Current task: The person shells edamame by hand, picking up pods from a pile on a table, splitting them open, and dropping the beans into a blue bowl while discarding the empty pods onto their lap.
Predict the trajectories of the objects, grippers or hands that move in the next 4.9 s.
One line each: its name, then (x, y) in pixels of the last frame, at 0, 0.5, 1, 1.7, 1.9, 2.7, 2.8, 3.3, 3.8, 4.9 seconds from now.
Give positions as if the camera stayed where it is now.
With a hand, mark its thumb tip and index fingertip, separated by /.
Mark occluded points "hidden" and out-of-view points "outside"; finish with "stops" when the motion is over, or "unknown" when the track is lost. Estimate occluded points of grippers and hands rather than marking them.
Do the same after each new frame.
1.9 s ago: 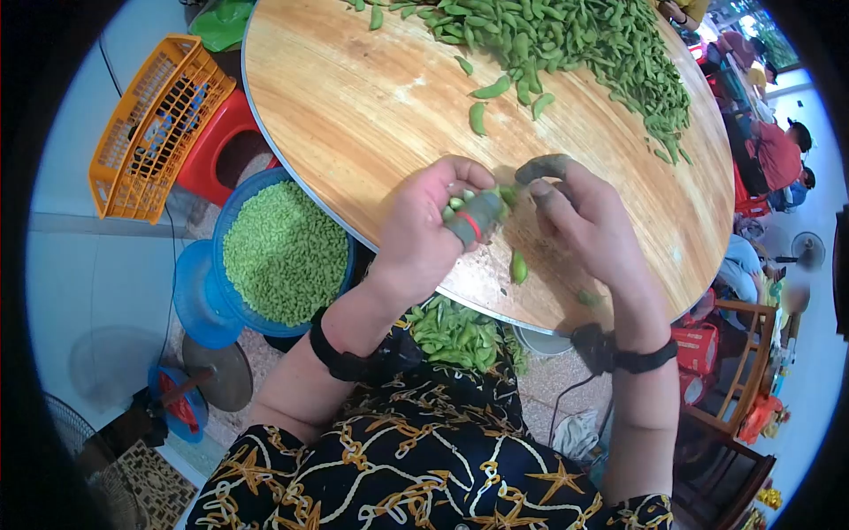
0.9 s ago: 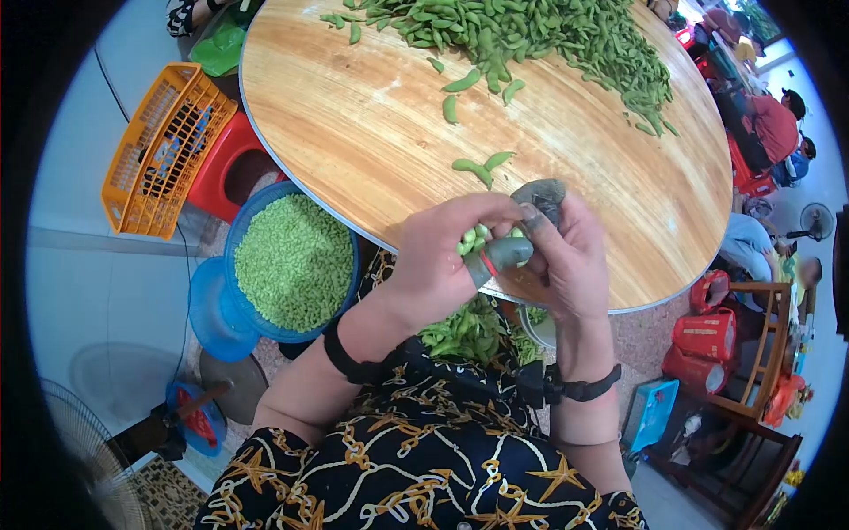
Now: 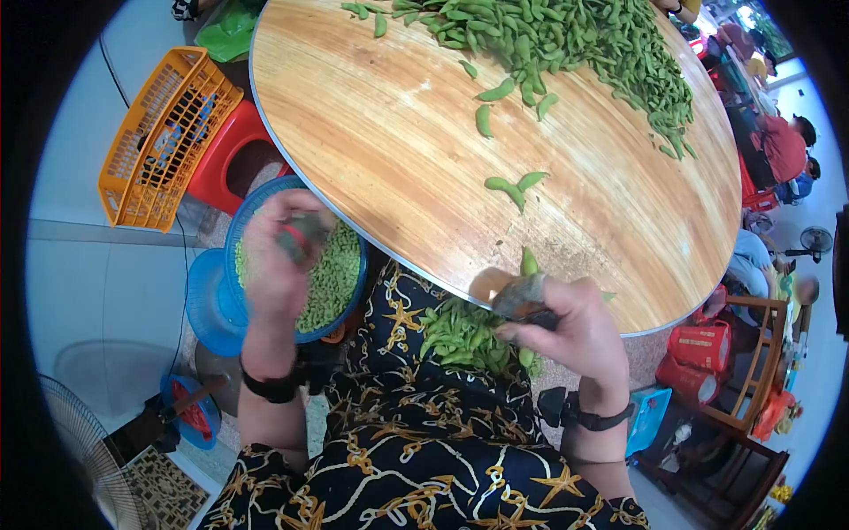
curved edamame pod: (507, 188) (505, 188) (539, 215) (561, 244) (543, 242) (516, 244) (509, 236) hidden hidden hidden
green edamame pod: (532, 179) (532, 179) (532, 179) (532, 179) (532, 179) (532, 179) (532, 179) (535, 196) (559, 273) hidden
left hand: (311, 222)/(313, 209) (365, 205)/(380, 173) (528, 244)/(529, 234) (569, 273)/(563, 267) (555, 270)/(550, 255) (512, 232)/(526, 225) (500, 223)/(513, 213) (500, 260)/(529, 244) (559, 266)/(559, 251) (514, 222)/(524, 201)
right hand: (508, 335)/(511, 309) (520, 208)/(532, 198) (581, 237)/(558, 239) (566, 275)/(554, 286) (562, 267)/(557, 267) (532, 265)/(540, 271) (532, 243)/(537, 248) (548, 212)/(558, 205) (573, 270)/(561, 271) (546, 216)/(535, 233)

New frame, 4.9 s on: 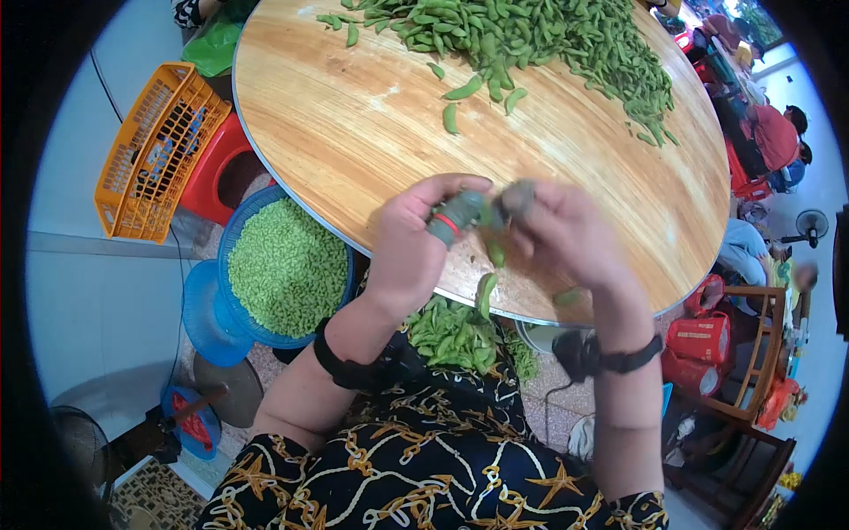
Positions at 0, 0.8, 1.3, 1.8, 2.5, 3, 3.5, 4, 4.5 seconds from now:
long edamame pod: (464, 90) (464, 90) (464, 90) (495, 145) (500, 205) (514, 225) (518, 216) (519, 216) (527, 225)
green edamame pod: hidden (491, 249) (518, 290) hidden hidden hidden hidden hidden hidden
left hand: (477, 213)/(486, 192) (492, 251)/(469, 158) (495, 267)/(520, 262) (451, 198)/(461, 166) (514, 218)/(512, 210) (520, 237)/(533, 242) (535, 260)/(527, 233) (522, 239)/(539, 213) (511, 227)/(541, 208)
right hand: (508, 205)/(500, 223) (511, 243)/(518, 239) (554, 255)/(542, 267) (512, 159)/(513, 145) (545, 243)/(529, 269) (543, 259)/(529, 274) (537, 256)/(530, 262) (543, 239)/(530, 243) (528, 234)/(528, 228)

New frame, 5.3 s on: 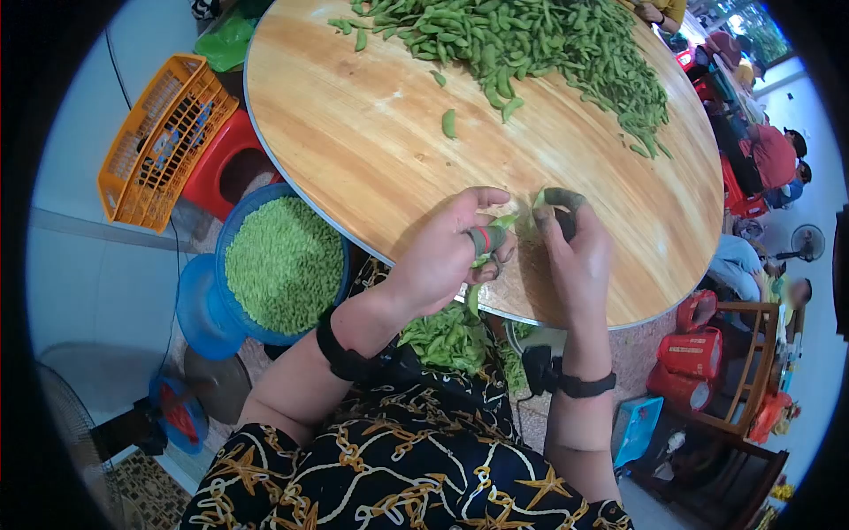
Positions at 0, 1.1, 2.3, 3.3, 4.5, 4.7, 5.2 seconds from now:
short edamame pod: (541, 201) (544, 211) (470, 205) hidden hidden hidden hidden
bunch of edamame pods: hidden hidden hidden (513, 25) (517, 178) stops
green edamame pod: hidden hidden hidden hidden (561, 225) (553, 244) (546, 282)
left hand: (501, 236)/(510, 201) (501, 225)/(519, 222) (429, 216)/(444, 218) (244, 217)/(240, 198) (526, 283)/(535, 265) (543, 270)/(546, 249) (541, 266)/(530, 260)
right hand: (548, 206)/(547, 204) (543, 211)/(538, 197) (458, 219)/(455, 200) (515, 30)/(517, 7) (567, 240)/(577, 235) (557, 272)/(563, 262) (558, 288)/(545, 311)

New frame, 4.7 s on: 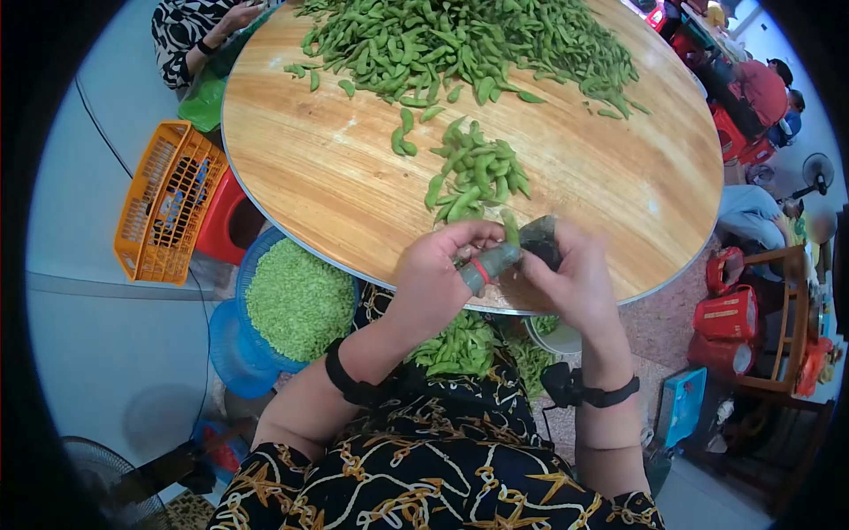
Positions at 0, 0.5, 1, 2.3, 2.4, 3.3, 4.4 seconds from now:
green edamame pod: (511, 229) (507, 268) (499, 278) (544, 202) (533, 206) hidden hidden
green edamame pod: hidden hidden hidden hidden hidden (469, 295) (457, 269)
left hand: (502, 257)/(504, 235) (499, 254)/(488, 250) (488, 257)/(480, 260) (423, 270)/(452, 249) (439, 272)/(458, 246) (476, 316)/(486, 303) (452, 309)/(473, 290)
right hand: (522, 256)/(528, 245) (521, 272)/(513, 298) (515, 274)/(509, 301) (549, 227)/(537, 221) (555, 215)/(543, 211) (497, 296)/(479, 309) (479, 273)/(473, 277)

